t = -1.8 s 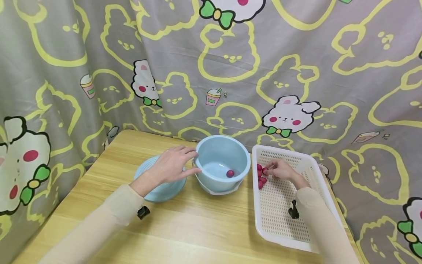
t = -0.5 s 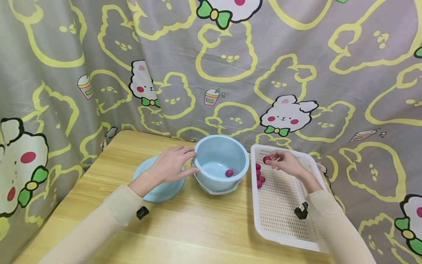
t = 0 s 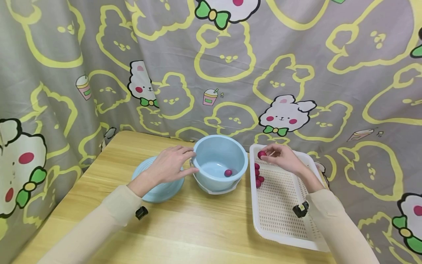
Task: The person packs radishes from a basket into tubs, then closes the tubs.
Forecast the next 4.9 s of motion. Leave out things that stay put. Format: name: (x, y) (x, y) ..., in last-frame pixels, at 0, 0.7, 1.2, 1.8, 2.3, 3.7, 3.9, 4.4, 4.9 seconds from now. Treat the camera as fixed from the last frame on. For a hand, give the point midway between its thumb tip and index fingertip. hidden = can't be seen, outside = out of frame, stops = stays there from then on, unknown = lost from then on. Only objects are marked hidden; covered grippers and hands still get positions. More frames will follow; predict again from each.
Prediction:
small red radish: (262, 155) (247, 152) (236, 153) (224, 157) (220, 161) hidden hidden hidden hidden
right hand: (263, 156) (248, 155) (236, 156) (224, 161) (220, 164) (231, 159) (237, 159) (254, 157) (263, 155)

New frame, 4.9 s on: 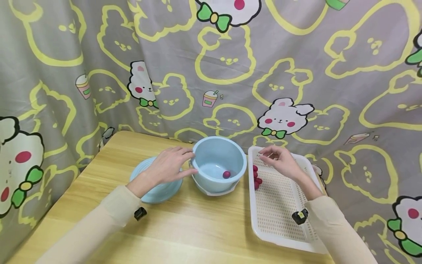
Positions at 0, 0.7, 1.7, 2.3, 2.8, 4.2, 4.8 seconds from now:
small red radish: (255, 169) (255, 169) (255, 169) (255, 169) (255, 169) (261, 160) (259, 156)
right hand: (262, 157) (263, 161) (257, 167) (254, 168) (255, 169) (263, 162) (261, 158)

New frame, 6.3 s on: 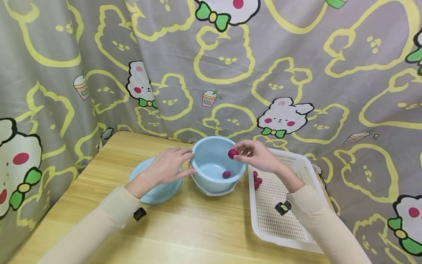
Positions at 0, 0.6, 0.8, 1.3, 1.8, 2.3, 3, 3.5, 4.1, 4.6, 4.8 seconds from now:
small red radish: (233, 153) (221, 157) (219, 159) (216, 162) hidden hidden hidden hidden hidden hidden hidden
right hand: (234, 156) (222, 159) (219, 161) (217, 164) (217, 163) (228, 159) (246, 157) (256, 158) (258, 166) (256, 169) (255, 170)

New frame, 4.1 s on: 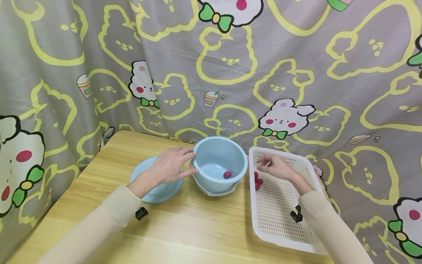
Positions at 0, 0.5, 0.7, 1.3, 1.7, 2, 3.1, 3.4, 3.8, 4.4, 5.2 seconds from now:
small red radish: (256, 175) (256, 175) (256, 175) (256, 175) (256, 175) (256, 175) (261, 169) (263, 165) (264, 160) (260, 155) (239, 155)
right hand: (259, 167) (257, 170) (256, 171) (255, 173) (254, 175) (255, 175) (260, 169) (263, 166) (264, 162) (260, 156) (238, 156)

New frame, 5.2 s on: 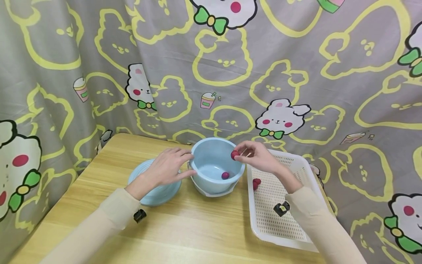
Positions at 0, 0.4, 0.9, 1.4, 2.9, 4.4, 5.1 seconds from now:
small red radish: (235, 155) (225, 157) (218, 161) (214, 164) hidden hidden hidden
right hand: (235, 157) (226, 159) (217, 163) (213, 166) (225, 162) (260, 162) (263, 171)

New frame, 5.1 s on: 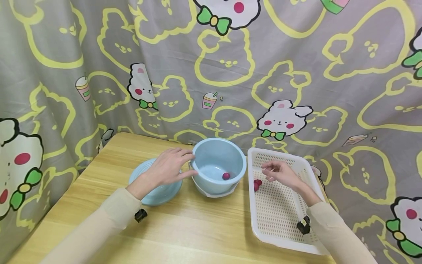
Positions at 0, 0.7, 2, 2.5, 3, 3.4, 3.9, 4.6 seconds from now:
small red radish: (259, 183) (259, 183) (259, 183) (259, 182) (259, 181) (260, 179) (261, 175) (262, 166)
right hand: (264, 172) (263, 174) (259, 180) (258, 182) (258, 182) (261, 180) (263, 176) (264, 167)

